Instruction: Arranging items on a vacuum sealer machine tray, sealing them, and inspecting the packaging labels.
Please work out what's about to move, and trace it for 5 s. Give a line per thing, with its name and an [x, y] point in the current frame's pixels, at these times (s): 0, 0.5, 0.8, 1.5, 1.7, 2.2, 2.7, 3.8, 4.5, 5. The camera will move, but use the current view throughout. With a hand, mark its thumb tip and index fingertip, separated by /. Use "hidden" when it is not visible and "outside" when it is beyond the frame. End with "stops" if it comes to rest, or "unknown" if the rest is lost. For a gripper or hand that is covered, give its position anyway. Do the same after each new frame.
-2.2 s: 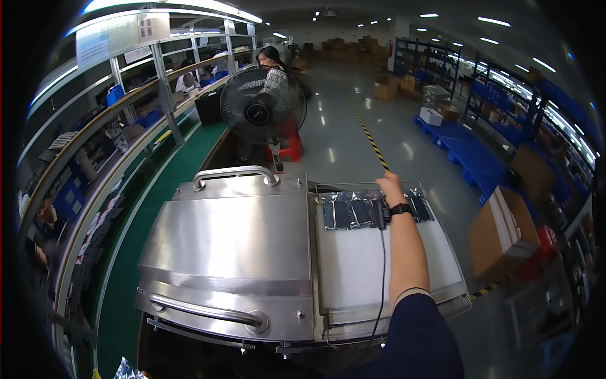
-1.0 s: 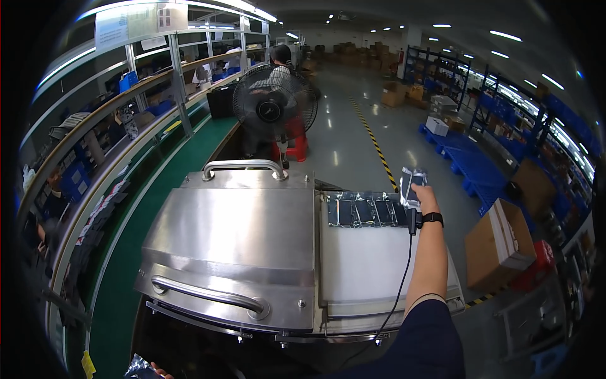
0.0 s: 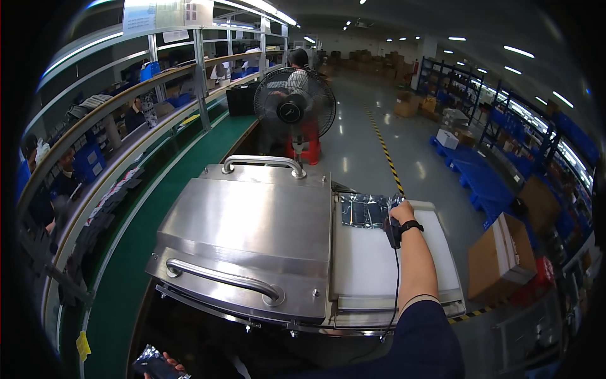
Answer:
stack of silver anti-static bags: [157, 365] [159, 369] [157, 370] [159, 370] [159, 369] [159, 371] [150, 378] [135, 375] outside [104, 378]
bunch of silver bagged screens: [395, 208] [392, 207] [387, 209] [376, 203] [375, 206] [360, 201] [369, 190] [151, 373] outside [117, 376]
left hand: [145, 378]/[150, 355] [147, 378]/[152, 357] [147, 377]/[153, 357] outside/[153, 361] outside/[155, 361] outside/[154, 360] [151, 378]/[160, 352] [141, 378]/[155, 361] outside outside/[113, 374]
right hand: [391, 215]/[399, 208] [386, 216]/[400, 210] [388, 217]/[393, 217] [371, 214]/[383, 206] [377, 208]/[391, 201] [354, 209]/[368, 204] [376, 196]/[380, 191] [143, 374]/[136, 339] outside [119, 324]/[119, 315]

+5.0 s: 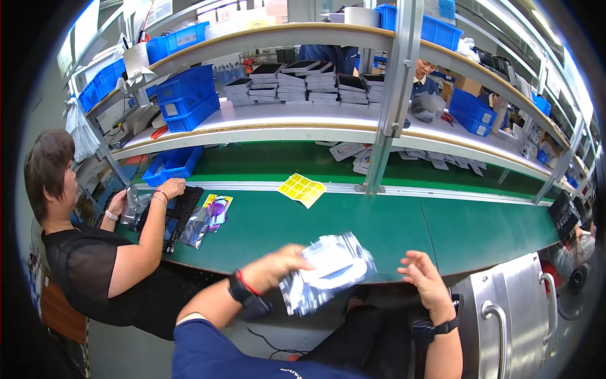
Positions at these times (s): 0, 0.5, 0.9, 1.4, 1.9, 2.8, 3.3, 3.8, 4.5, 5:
stack of silver anti-static bags: [327, 272] [265, 155] [272, 153] [284, 150] [302, 145] stops
bunch of silver bagged screens: [327, 272] [263, 158] hidden hidden hidden hidden hidden hidden hidden hidden
left hand: [315, 268]/[322, 261] [260, 152]/[262, 146] [286, 146]/[283, 142] [281, 144]/[269, 140] [316, 204]/[305, 194] [331, 261]/[327, 249] [354, 358]/[353, 355] [367, 370]/[365, 370] [337, 337]/[332, 338] [347, 292]/[356, 283]
right hand: [408, 267]/[407, 255] [367, 289]/[387, 262] unknown

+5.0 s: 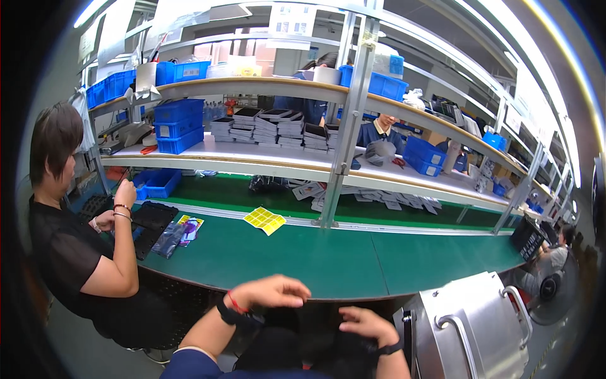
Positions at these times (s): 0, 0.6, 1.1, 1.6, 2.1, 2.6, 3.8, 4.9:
yellow label sheet: [264, 221] [264, 221] [264, 221] [264, 221] [264, 221] [264, 221] [272, 218] [276, 224]
left hand: [301, 304]/[309, 298] [318, 224]/[327, 228] [327, 234]/[331, 236] [328, 235]/[332, 237] [327, 237]/[332, 240] [328, 236]/[332, 238] [276, 214]/[271, 213] [264, 223]/[261, 217]
right hand: [341, 328]/[341, 312] [379, 207]/[364, 203] [338, 229]/[334, 229] stops

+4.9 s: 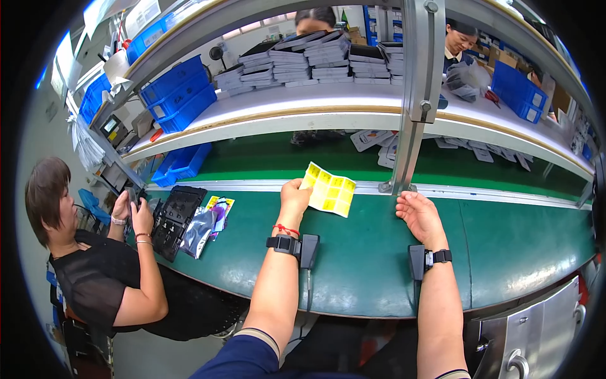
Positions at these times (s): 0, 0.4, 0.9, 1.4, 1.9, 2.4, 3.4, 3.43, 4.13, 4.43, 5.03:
yellow label sheet: [328, 189] [371, 183] [379, 188] [387, 203] [385, 216] [373, 223] [379, 222] stops
metal wire clamp bar: hidden hidden hidden hidden hidden hidden [496, 364] [496, 364] [496, 364] [496, 364] outside
left hand: [312, 188]/[308, 179] [349, 193]/[348, 188] [360, 203]/[362, 197] [368, 211]/[368, 206] [367, 215]/[367, 206] [354, 216]/[347, 195] [320, 184]/[317, 179] [317, 183]/[314, 178] [459, 311]/[464, 307] [491, 337]/[498, 330] [502, 332]/[511, 315]
right hand: [410, 195]/[404, 194] [419, 189]/[395, 191] [414, 193]/[410, 191] [415, 191]/[412, 189] [405, 198]/[401, 193] [485, 360]/[495, 358] unknown

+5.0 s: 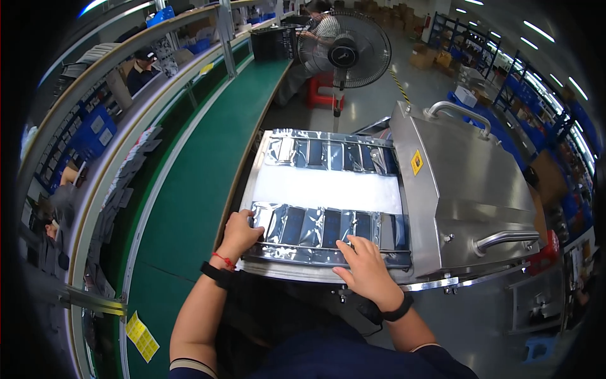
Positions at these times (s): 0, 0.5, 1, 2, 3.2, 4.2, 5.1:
stack of sealed silver bags: [327, 232] [263, 222] [326, 229] [290, 217] [228, 306] [242, 295] [162, 288]
metal wire clamp bar: [327, 248] [313, 263] stops
left hand: [261, 230]/[250, 216] [268, 223]/[259, 207] [331, 212]/[319, 216] [280, 223]/[288, 215] [238, 353]/[237, 323] [251, 309]/[251, 289] [163, 293]/[166, 286]
right hand: [338, 270]/[343, 250] [333, 292]/[341, 291] [348, 250]/[367, 229] [314, 248]/[322, 219] [234, 314]/[218, 288] [241, 287]/[236, 260] [364, 133]/[362, 135]

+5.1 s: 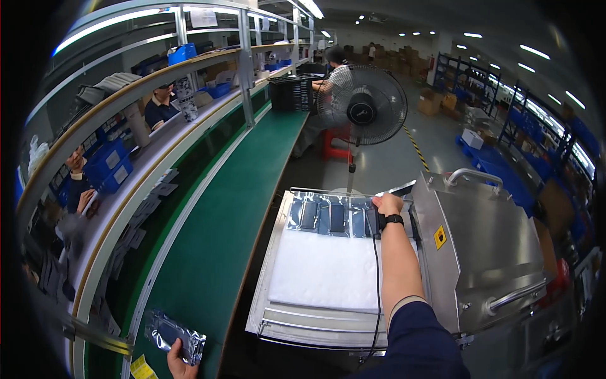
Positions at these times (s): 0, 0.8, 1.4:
silver anti-static bag: hidden [404, 213] [388, 219]
left hand: [176, 340]/[179, 334] [185, 338]/[183, 327] [189, 335]/[185, 322]
right hand: [384, 193]/[382, 195] [400, 218]/[404, 215] [383, 223]/[396, 218]

